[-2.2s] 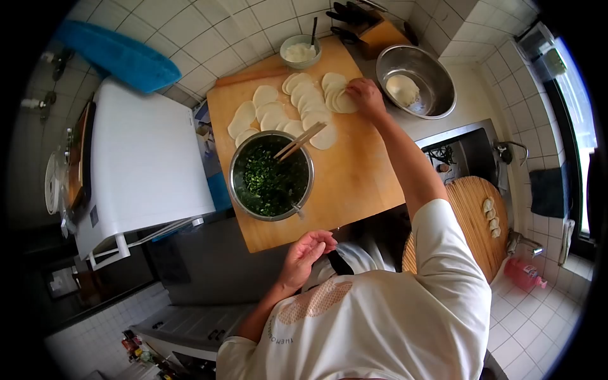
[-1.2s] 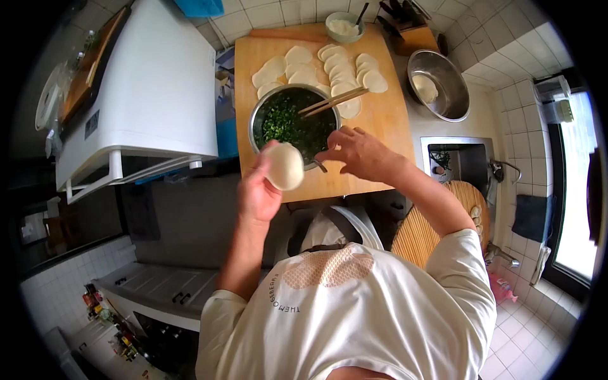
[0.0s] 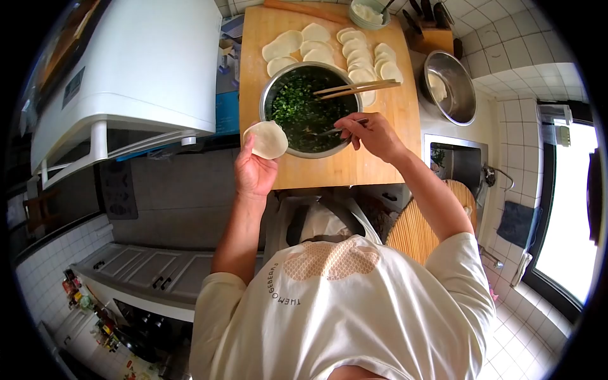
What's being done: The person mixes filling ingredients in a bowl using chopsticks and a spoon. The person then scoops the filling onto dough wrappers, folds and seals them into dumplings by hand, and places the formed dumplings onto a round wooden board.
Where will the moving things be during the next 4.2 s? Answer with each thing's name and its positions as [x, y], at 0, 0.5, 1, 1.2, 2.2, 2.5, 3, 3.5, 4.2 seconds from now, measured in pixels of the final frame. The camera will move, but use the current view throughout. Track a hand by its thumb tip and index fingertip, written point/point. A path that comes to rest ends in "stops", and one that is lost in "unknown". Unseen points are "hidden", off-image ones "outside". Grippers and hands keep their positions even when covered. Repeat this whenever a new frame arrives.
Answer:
round dough wrapper (dumpling): [267, 140] [247, 136] [291, 114] [295, 114] [282, 108] [288, 116] [307, 136] [311, 144] [315, 143]
metal spoon: [330, 132] [328, 124] [322, 111] [324, 117] [337, 117] [336, 133] hidden hidden hidden
left hand: [249, 136]/[259, 123] [227, 135]/[238, 118] [262, 104]/[286, 93] [266, 103]/[290, 92] [254, 106]/[275, 93] [260, 107]/[281, 98] [295, 118]/[305, 112] [306, 131]/[319, 127] [329, 150]/[326, 133]
right hand: [343, 122]/[337, 128] [357, 114]/[345, 119] [353, 126]/[343, 120] [350, 141]/[342, 133] [378, 126]/[363, 124] [346, 137]/[345, 129] [327, 159]/[316, 153] [322, 139]/[318, 133] [323, 134]/[323, 117]

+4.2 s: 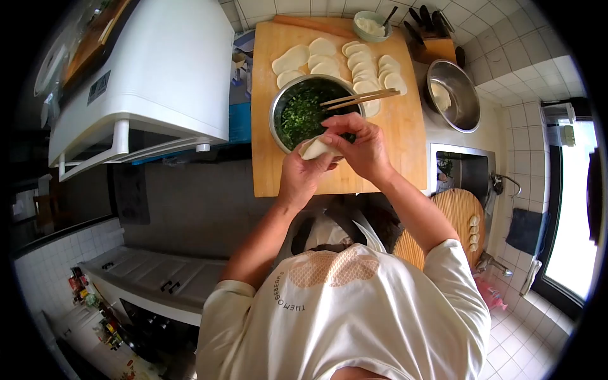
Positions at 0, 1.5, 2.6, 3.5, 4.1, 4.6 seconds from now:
round dough wrapper (dumpling): [318, 148] [309, 116] [317, 126] [323, 133] [328, 139] [335, 161]
left hand: [331, 155]/[329, 139] [286, 120]/[311, 102] [314, 129]/[318, 113] [331, 138]/[324, 114] [328, 122]/[332, 122] [329, 137]/[331, 145]
right hand: [326, 140]/[326, 124] [327, 134]/[327, 109] [317, 160]/[307, 99] [340, 117]/[315, 101] [332, 121]/[309, 105] [338, 137]/[307, 126]

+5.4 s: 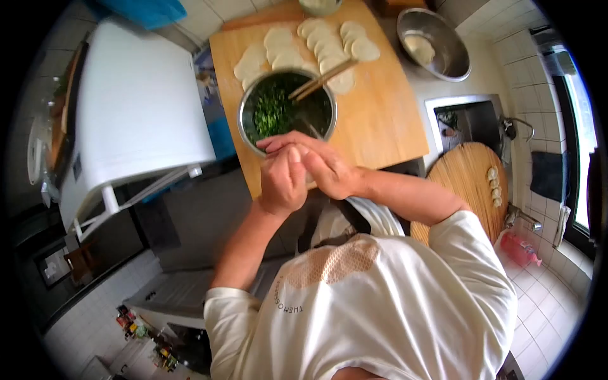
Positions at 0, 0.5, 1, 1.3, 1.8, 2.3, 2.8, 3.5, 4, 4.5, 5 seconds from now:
round dough wrapper (dumpling): [290, 145] [288, 133] [297, 147] [304, 148] [306, 141] [309, 133] [351, 119] [500, 214] stops
left hand: [301, 154]/[303, 149] [234, 121]/[281, 92] [246, 128]/[293, 104] [252, 129]/[310, 121] [263, 128]/[322, 121] [255, 124]/[307, 110] [305, 97]/[357, 99] [446, 143]/[448, 145] [436, 147]/[438, 145] [402, 148]/[407, 145] [327, 176]/[336, 168]
right hand: [303, 151]/[273, 145] [289, 150]/[289, 96] [303, 158]/[299, 146] [311, 154]/[306, 147] [317, 153]/[312, 151] [325, 143]/[325, 118] [364, 140]/[385, 93] [505, 213]/[504, 213] [501, 212]/[500, 214] [495, 159]/[500, 156] [358, 44]/[354, 40]

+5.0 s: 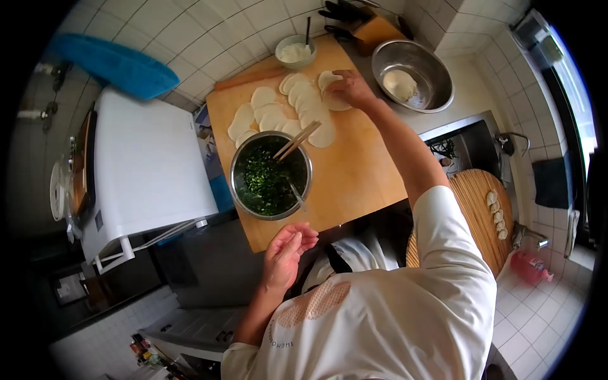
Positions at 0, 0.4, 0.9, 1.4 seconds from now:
round dough wrapper: [338, 99] [332, 94] [363, 102] [296, 179]
left hand: [297, 235]/[307, 226] [277, 232]/[286, 224] [315, 220]/[325, 214] [284, 179]/[293, 161]
right hand: [334, 93]/[330, 89] [345, 87]/[344, 84] [368, 85]/[365, 85] [339, 176]/[330, 168]

